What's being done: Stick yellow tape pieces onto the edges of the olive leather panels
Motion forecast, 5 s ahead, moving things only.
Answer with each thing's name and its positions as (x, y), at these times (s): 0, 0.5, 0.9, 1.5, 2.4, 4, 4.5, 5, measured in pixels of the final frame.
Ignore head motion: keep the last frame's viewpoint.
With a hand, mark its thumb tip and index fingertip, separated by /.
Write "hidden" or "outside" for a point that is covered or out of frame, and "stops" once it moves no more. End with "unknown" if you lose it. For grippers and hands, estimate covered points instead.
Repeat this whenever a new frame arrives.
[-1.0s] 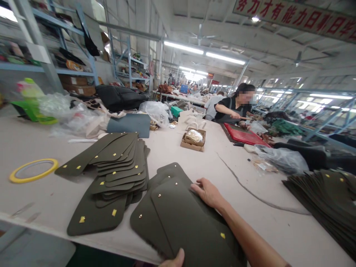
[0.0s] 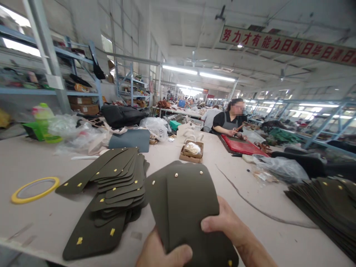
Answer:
stack of olive leather panels: (186, 215) (196, 201) (202, 198) (193, 194) (196, 166) (170, 170) stops
stack of olive leather panels: (111, 177) (111, 177) (111, 177) (111, 177) (111, 177) (111, 177) (121, 177) (122, 178)
right hand: (206, 227)/(193, 197) (205, 240)/(208, 255) (245, 178)/(237, 175) (236, 181)/(220, 179) (211, 175)/(222, 163) (197, 181)/(195, 176) unknown

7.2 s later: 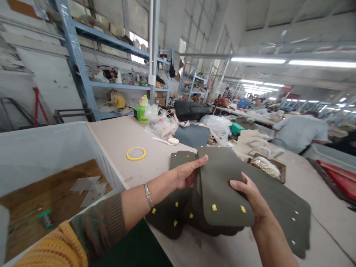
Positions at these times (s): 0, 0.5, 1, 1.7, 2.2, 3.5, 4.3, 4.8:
stack of olive leather panels: (221, 189) (294, 213) outside outside (292, 251) (277, 221) (283, 243) (283, 243)
stack of olive leather panels: (172, 202) (172, 202) (172, 202) (172, 202) (172, 202) (172, 202) (182, 190) (182, 187)
left hand: (207, 158)/(211, 169) (281, 232)/(270, 180) outside outside/(342, 264) outside/(333, 252) (280, 236)/(290, 209) (170, 166)/(161, 161) (175, 172)/(169, 164)
right hand: (230, 181)/(226, 170) (278, 232)/(280, 203) outside outside outside (314, 257)/(316, 241) unknown

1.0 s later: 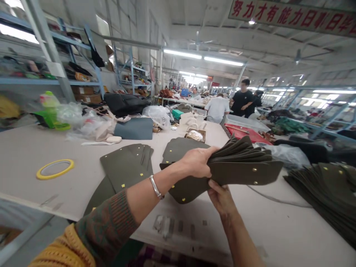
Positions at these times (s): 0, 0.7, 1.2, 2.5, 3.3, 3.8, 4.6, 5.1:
stack of olive leather panels: (222, 169) (200, 183) (194, 179) (193, 168) (194, 177) stops
stack of olive leather panels: (123, 178) (123, 178) (123, 178) (123, 178) (130, 182) (131, 180) (133, 184) (131, 181)
left hand: (211, 175)/(223, 153) (201, 189)/(214, 171) (199, 189)/(211, 168) (198, 175)/(202, 158) (105, 166)/(96, 165) (113, 168)/(107, 165) (124, 161)/(122, 166) (136, 162)/(134, 164)
right hand: (208, 180)/(212, 169) (264, 186)/(255, 179) (250, 170)/(237, 165) (208, 176)/(208, 167) unknown

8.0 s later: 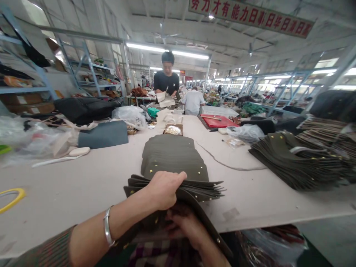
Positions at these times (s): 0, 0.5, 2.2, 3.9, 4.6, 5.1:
stack of olive leather panels: (172, 199) (171, 190) (177, 193) (178, 173) (176, 180) (176, 180)
yellow tape roll: (7, 200) (7, 200) (7, 200) (7, 200) outside (20, 188)
left hand: (170, 192)/(183, 181) (167, 195)/(183, 176) (136, 204)/(128, 179) (155, 176)/(143, 159) (36, 193)/(32, 186) (30, 189)/(30, 196)
right hand: (168, 208)/(166, 206) (237, 194)/(239, 181) (197, 201)/(209, 181) (194, 173)/(206, 160) unknown

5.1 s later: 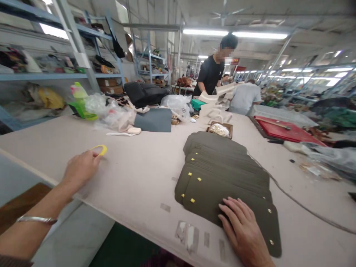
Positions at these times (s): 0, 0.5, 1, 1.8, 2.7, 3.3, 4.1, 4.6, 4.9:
yellow tape roll: (97, 152) (224, 248) outside outside (243, 214) (238, 209) stops
small yellow tape piece: hidden hidden hidden hidden outside (292, 246) (291, 233) stops
left hand: (103, 154)/(102, 158) (210, 254)/(211, 260) outside outside (257, 244)/(252, 242) (246, 232)/(246, 232) (246, 230)/(247, 231) stops
right hand: (222, 217)/(219, 206) (235, 254)/(233, 221) outside outside outside (293, 246)/(291, 252) (282, 244)/(291, 232) (282, 243)/(292, 235) (283, 243)/(294, 235)

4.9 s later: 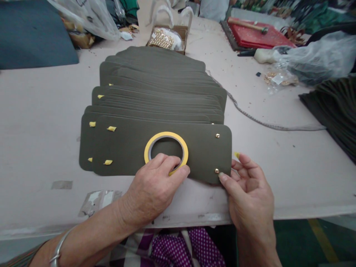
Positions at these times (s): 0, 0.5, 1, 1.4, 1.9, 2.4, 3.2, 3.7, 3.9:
yellow tape roll: (166, 153) (166, 154) (166, 153) (166, 154) (166, 153) (159, 152) (148, 187) (174, 174) (172, 161)
single olive leather panel: (162, 150) (159, 150) (157, 149) (157, 149) (158, 150) (156, 154) (146, 175) (150, 172) (150, 172)
small yellow tape piece: (237, 155) (224, 172) (213, 165) (212, 165) (212, 167) (211, 173) (208, 189) (206, 202) (206, 202)
small yellow tape piece: hidden hidden hidden hidden hidden hidden hidden (218, 176) (214, 165)
left hand: (180, 173)/(184, 171) (180, 174)/(183, 173) (181, 175)/(182, 175) (180, 175)/(182, 174) (180, 176)/(183, 175) (173, 177)/(182, 175) (169, 216)/(179, 209) (194, 204)/(193, 206) (189, 186)/(187, 186)
right hand: (223, 172)/(238, 157) (228, 176)/(225, 173) (215, 170)/(213, 172) (212, 163)/(216, 156) (218, 176)/(209, 171) (212, 174)/(210, 179) (189, 217)/(176, 219) (217, 174)/(215, 175) (218, 165)/(214, 168)

